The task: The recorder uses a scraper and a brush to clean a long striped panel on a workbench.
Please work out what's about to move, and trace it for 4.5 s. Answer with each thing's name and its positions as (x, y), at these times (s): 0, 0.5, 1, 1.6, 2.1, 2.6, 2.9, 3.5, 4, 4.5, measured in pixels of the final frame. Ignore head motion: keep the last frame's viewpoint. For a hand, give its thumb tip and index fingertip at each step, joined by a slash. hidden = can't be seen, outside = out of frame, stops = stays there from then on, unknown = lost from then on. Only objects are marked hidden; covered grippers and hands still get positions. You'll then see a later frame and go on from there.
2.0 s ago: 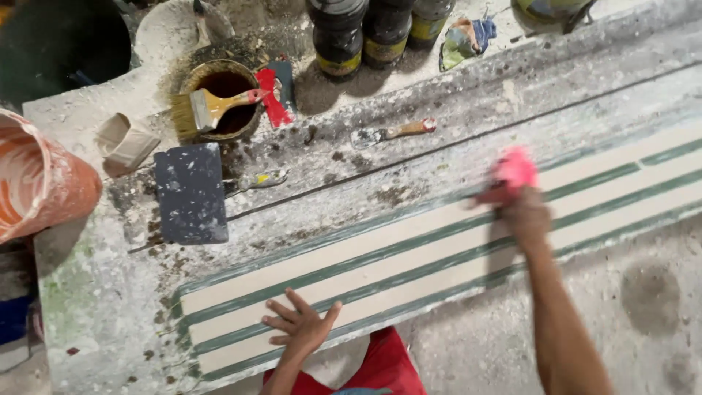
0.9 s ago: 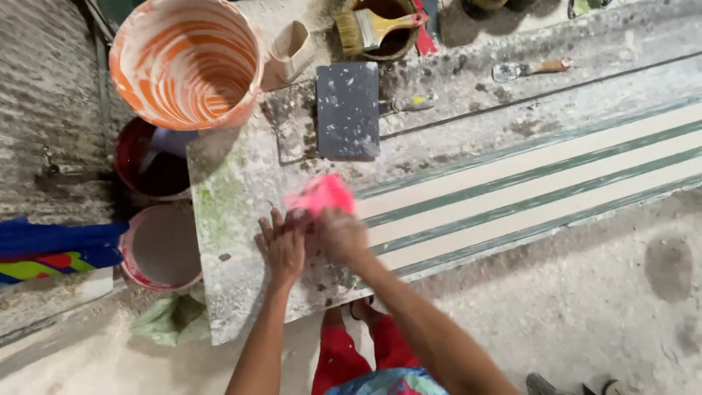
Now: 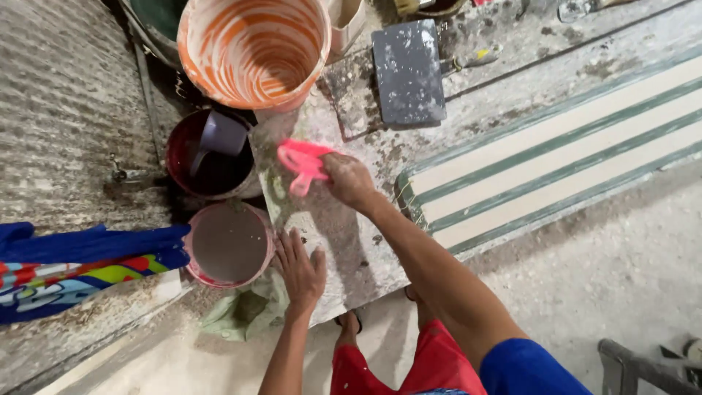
pink hand brush: (306, 161) (389, 227) (512, 183) (394, 236) (344, 208) (378, 252) (281, 308) (410, 299) (642, 190) (647, 148)
left hand: (320, 248)/(294, 231) (334, 253)/(311, 232) (345, 258)/(327, 232) (342, 249)/(324, 224) (332, 269)/(323, 247) (309, 281)/(295, 262) (275, 311)/(283, 282) (242, 341)/(244, 352) (367, 263)/(359, 253) (451, 194)/(406, 189)
right hand: (323, 174)/(325, 176) (386, 257)/(395, 258) (493, 211)/(504, 209) (380, 264)/(391, 268) (360, 225)/(362, 224) (371, 284)/(379, 281) (288, 348)/(292, 337) (424, 318)/(425, 321) (623, 209)/(625, 214) (640, 157)/(654, 166)

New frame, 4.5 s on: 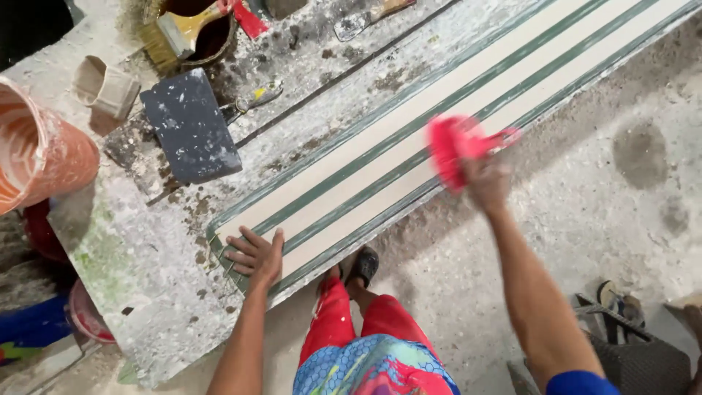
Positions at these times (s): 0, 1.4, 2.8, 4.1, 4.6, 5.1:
pink hand brush: (461, 147) (591, 62) outside outside outside outside
left hand: (282, 228)/(241, 229) (347, 176)/(319, 190) (500, 120)/(450, 118) (592, 46)/(567, 49) outside outside
right hand: (452, 159)/(472, 163) (601, 73)/(602, 78) outside outside outside outside

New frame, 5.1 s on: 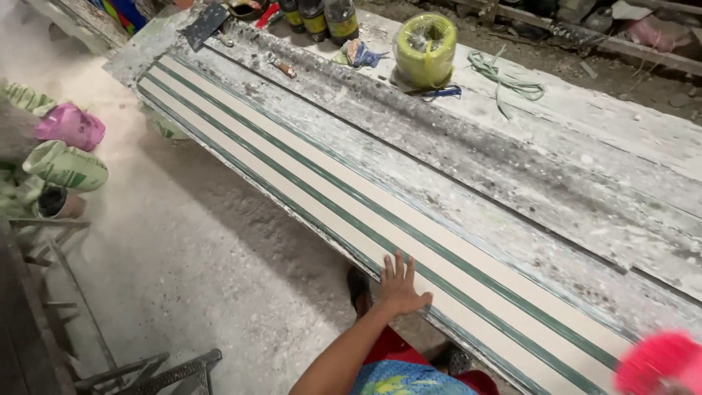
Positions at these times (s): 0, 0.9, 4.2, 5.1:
pink hand brush: (664, 368) outside outside (486, 243)
long green and white striped panel: (356, 214) (356, 214) (346, 236) (351, 225)
left hand: (431, 294)/(411, 258) (408, 287)/(403, 256) (304, 220)/(306, 222) (293, 184)/(272, 176)
right hand: (616, 359)/(647, 347) outside outside (476, 259)/(473, 270)

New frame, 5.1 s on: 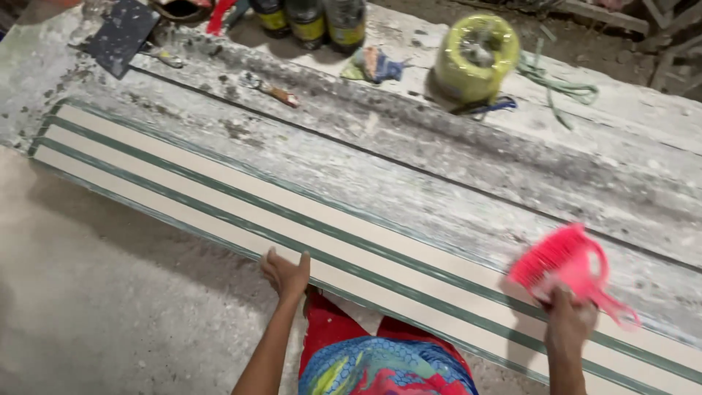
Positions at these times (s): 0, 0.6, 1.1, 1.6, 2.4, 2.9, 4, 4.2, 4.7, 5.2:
pink hand brush: (565, 267) (218, 95) (353, 147) (401, 154) (667, 265) (521, 199) (620, 271) outside (688, 318) (671, 330)
left hand: (306, 254)/(272, 249) (291, 196)/(248, 174) (278, 170)/(241, 157) (275, 187)/(233, 172) (447, 270)/(407, 235) (522, 268)/(482, 228) (511, 289)/(467, 248) (511, 287)/(466, 247) (509, 289)/(464, 247) (511, 293)/(466, 251)
right hand: (562, 288)/(560, 300) (199, 87)/(205, 103) (335, 141)/(349, 156) (404, 160)/(396, 164) (694, 267)/(677, 283) (549, 206)/(546, 218) (665, 283)/(657, 290) outside outside outside

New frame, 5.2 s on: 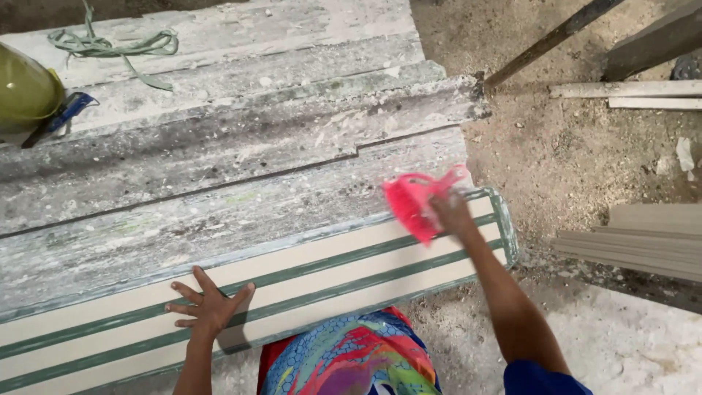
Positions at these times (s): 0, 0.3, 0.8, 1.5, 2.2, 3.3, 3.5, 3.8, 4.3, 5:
pink hand brush: (416, 203) (545, 178) (366, 210) (362, 211) (366, 208) (186, 390) outside outside outside (71, 116)
left hand: (250, 285)/(196, 270) (250, 289)/(194, 275) (264, 288)/(228, 277) (278, 298)/(236, 279) (299, 289)/(258, 274) outside outside outside outside outside
right hand: (431, 193)/(437, 196) (560, 173)/(569, 173) (386, 202)/(389, 207) (448, 147)/(472, 147) (381, 194)/(385, 205) (197, 391)/(218, 382) outside outside (31, 385)/(55, 379) (162, 134)/(164, 140)

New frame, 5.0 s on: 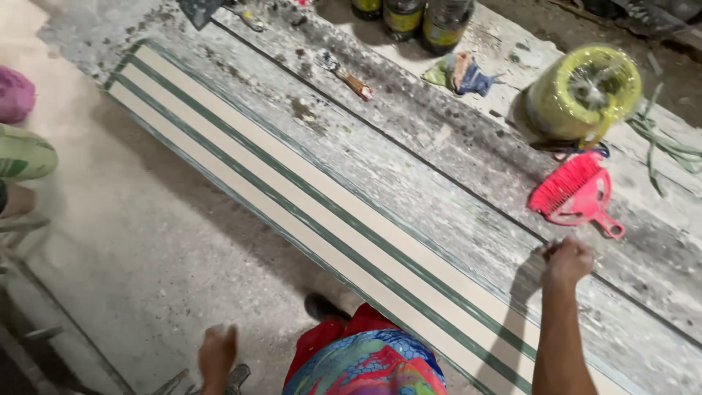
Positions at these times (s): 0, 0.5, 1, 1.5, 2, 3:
dark rectangular scraper sheet: (200, 9) (200, 9) (200, 9) (200, 9) outside outside
left hand: (232, 328)/(221, 332) (274, 239)/(280, 202) (243, 200)/(271, 177) (242, 201)/(262, 169) (215, 18)/(212, 24) (307, 51)/(299, 68)
right hand: (573, 237)/(569, 241) (445, 299)/(449, 301) (368, 309)/(360, 308) (386, 302)/(384, 298) (400, 317)/(390, 321) (393, 316)/(381, 314)

